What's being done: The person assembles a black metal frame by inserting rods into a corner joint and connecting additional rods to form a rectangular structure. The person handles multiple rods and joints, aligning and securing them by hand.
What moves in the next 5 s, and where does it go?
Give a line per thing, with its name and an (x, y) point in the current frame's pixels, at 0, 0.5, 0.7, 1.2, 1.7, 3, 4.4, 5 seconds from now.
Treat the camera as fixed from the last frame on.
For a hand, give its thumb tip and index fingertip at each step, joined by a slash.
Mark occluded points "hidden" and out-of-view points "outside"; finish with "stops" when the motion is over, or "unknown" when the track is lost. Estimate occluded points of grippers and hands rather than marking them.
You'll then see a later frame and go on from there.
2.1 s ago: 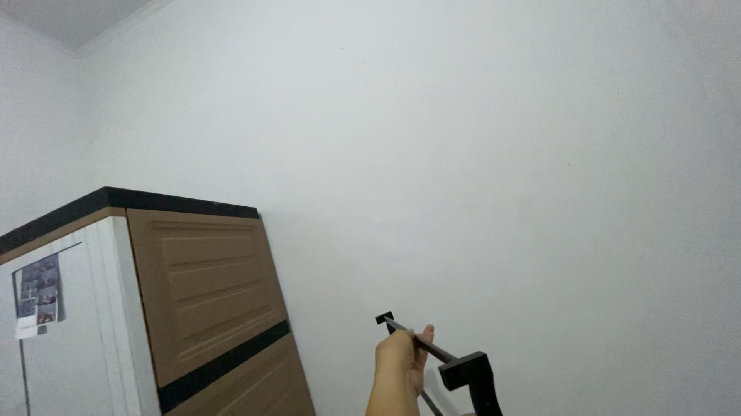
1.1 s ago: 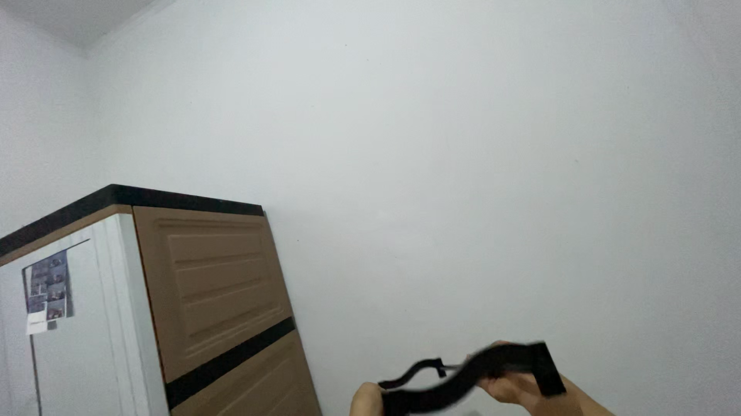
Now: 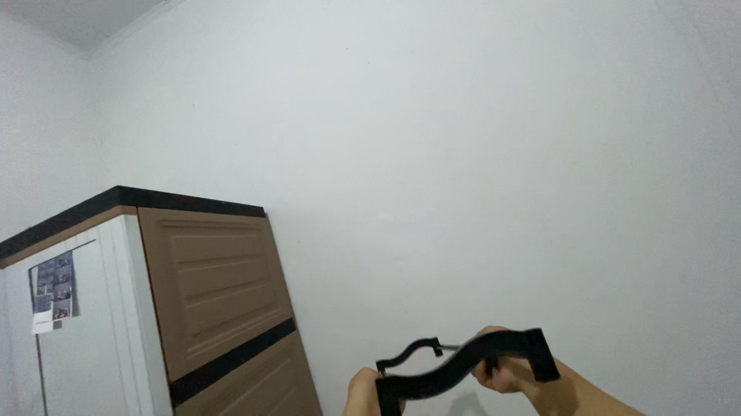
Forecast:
black frame with two rods and curved ends: (434, 371) (435, 375) (435, 370) (440, 370) (437, 378) (476, 386) outside outside
left hand: (371, 372)/(387, 373) (371, 376)/(390, 377) (373, 375)/(394, 376) (365, 375)/(388, 380) (372, 370)/(386, 379) (429, 391)/(427, 393) outside outside
right hand: (477, 348)/(470, 361) (479, 347)/(473, 359) (477, 345)/(475, 355) (484, 343)/(475, 357) (473, 345)/(464, 353) (514, 352)/(505, 351) outside outside

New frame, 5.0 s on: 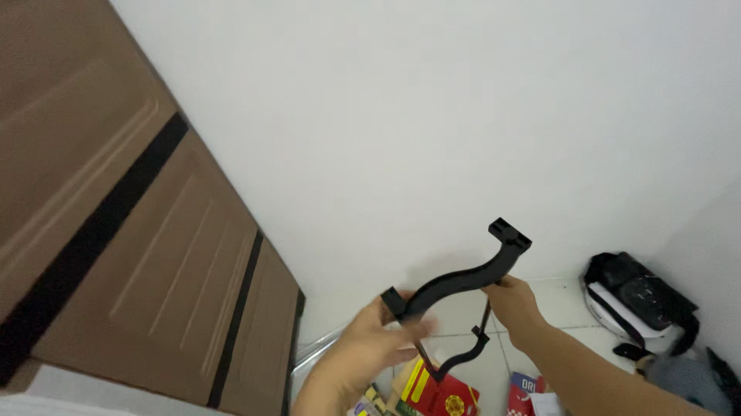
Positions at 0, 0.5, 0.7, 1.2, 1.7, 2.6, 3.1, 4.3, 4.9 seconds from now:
black frame with two rods and curved ends: (449, 315) (349, 315) (329, 326) (288, 350) (249, 373) (244, 383) (246, 381) hidden hidden
left hand: (429, 318)/(416, 316) (314, 323)/(326, 329) (291, 341)/(302, 342) (255, 372)/(266, 370) (218, 387)/(212, 406) outside (234, 354)/(186, 370) (508, 187)/(571, 72) outside
right hand: (482, 284)/(476, 287) (399, 295)/(397, 282) (365, 325)/(361, 313) (308, 375)/(307, 366) outside/(245, 395) (284, 400)/(284, 388) (323, 330)/(324, 315) (563, 204)/(563, 58) outside

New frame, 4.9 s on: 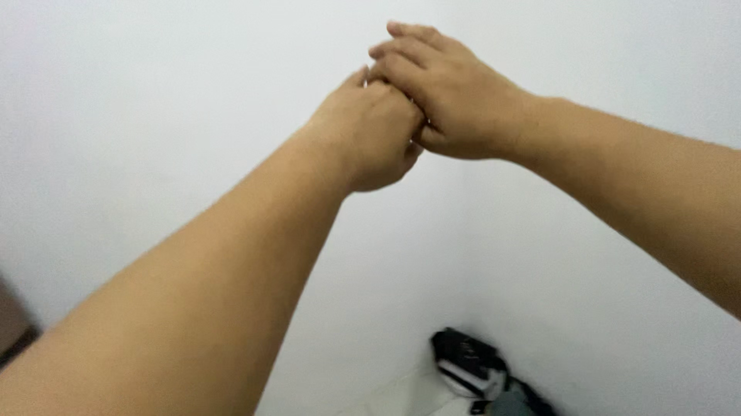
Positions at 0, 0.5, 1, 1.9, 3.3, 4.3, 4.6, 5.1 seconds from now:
left hand: (409, 139)/(403, 136) (529, 185)/(532, 185) (527, 211)/(535, 208) (580, 354)/(595, 333) outside outside outside outside
right hand: (408, 120)/(369, 76) (542, 155)/(517, 118) (541, 183)/(515, 148) (602, 338)/(563, 301) outside outside outside outside

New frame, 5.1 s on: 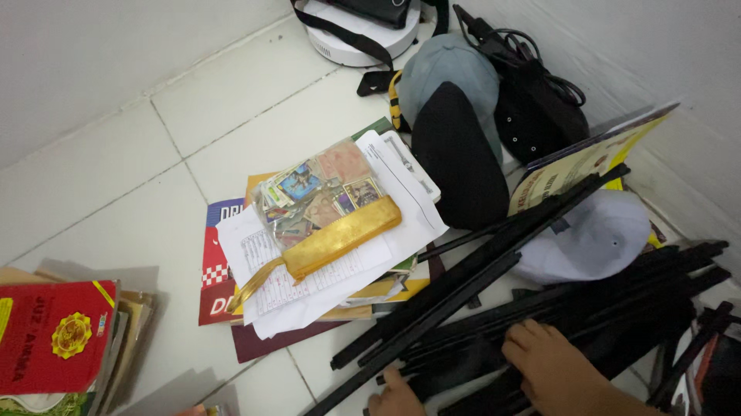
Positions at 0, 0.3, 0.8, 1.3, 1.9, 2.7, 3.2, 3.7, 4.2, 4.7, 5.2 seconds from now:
pair of curved black plastic connectors: hidden hidden (498, 377) (447, 381) (436, 314) (466, 315) (461, 327) (479, 341) (476, 333) (467, 312) (430, 300)
single black metal rod: hidden hidden hidden hidden (474, 225) (429, 249) (431, 261) (452, 261) (425, 262) hidden hidden
left hand: (405, 387)/(400, 379) (416, 404)/(409, 393) (508, 401)/(480, 398) (477, 398)/(441, 373) (457, 312)/(443, 289) (476, 325)/(470, 328) (478, 360)/(467, 341) (494, 374)/(483, 343) (443, 325)/(394, 295) (484, 338)/(463, 314) (453, 326)/(449, 318)
right hand: (527, 389)/(497, 352) (523, 397)/(497, 362) (518, 377)/(514, 336) (592, 364)/(585, 342) (600, 311)/(605, 313) (489, 307)/(480, 315) (469, 334)/(470, 347) (477, 309)/(464, 323) (486, 291)/(469, 307) (491, 290)/(476, 312) (526, 363)/(507, 336)

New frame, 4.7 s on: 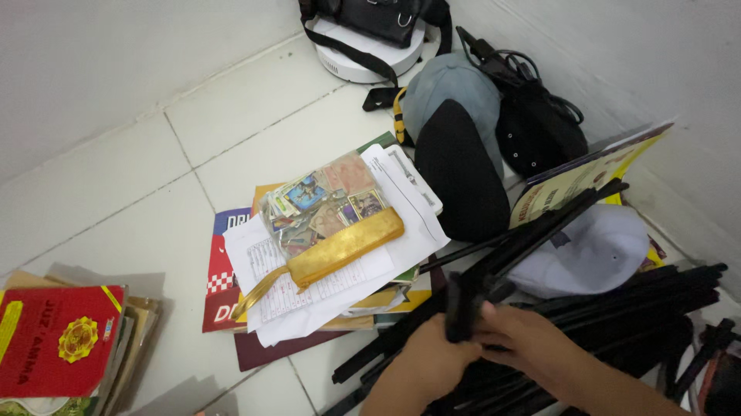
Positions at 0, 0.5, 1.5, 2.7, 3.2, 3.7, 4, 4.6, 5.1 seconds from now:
pair of curved black plastic connectors: (463, 321) (427, 309) (429, 304) (347, 371) hidden hidden hidden hidden hidden
pair of black metal rods: hidden hidden (542, 321) (614, 360) hidden hidden hidden hidden hidden
left hand: (478, 347)/(459, 323) (448, 334)/(445, 327) (450, 323)/(447, 322) (379, 299)/(397, 300) unknown
right hand: (487, 300)/(472, 322) (520, 374)/(502, 346) (514, 352)/(501, 335) (612, 393)/(606, 392) unknown

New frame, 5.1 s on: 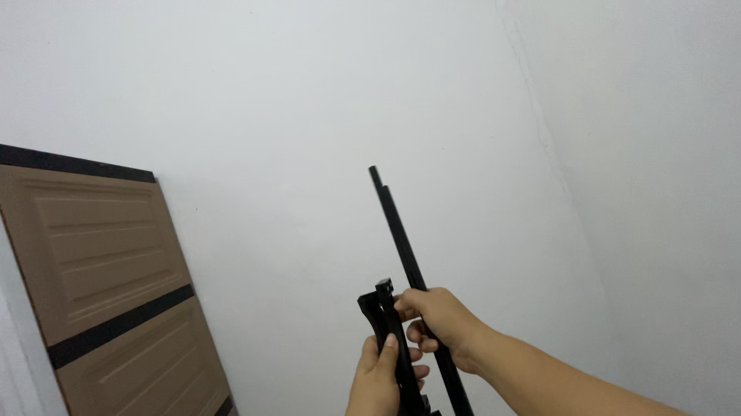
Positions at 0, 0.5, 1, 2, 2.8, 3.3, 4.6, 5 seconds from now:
pair of curved black plastic connectors: (396, 352) (396, 372) (391, 374) (409, 392) (410, 387) outside (292, 407) (290, 407)
pair of black metal rods: (428, 317) (422, 336) (420, 335) (420, 350) (427, 345) (430, 354) (476, 359) (478, 352)
left hand: (389, 337)/(403, 339) (389, 348)/(391, 347) (387, 343)/(384, 343) (401, 360)/(344, 364) (405, 367)/(419, 393) (308, 415)/(339, 412) (279, 395)/(290, 405) (283, 394)/(298, 401)
right hand: (397, 305)/(393, 323) (386, 339)/(396, 357) (380, 324)/(395, 346) (376, 346)/(398, 361) (382, 330)/(401, 351) (387, 335)/(388, 337) (409, 399)/(406, 394) (407, 405)/(399, 396)

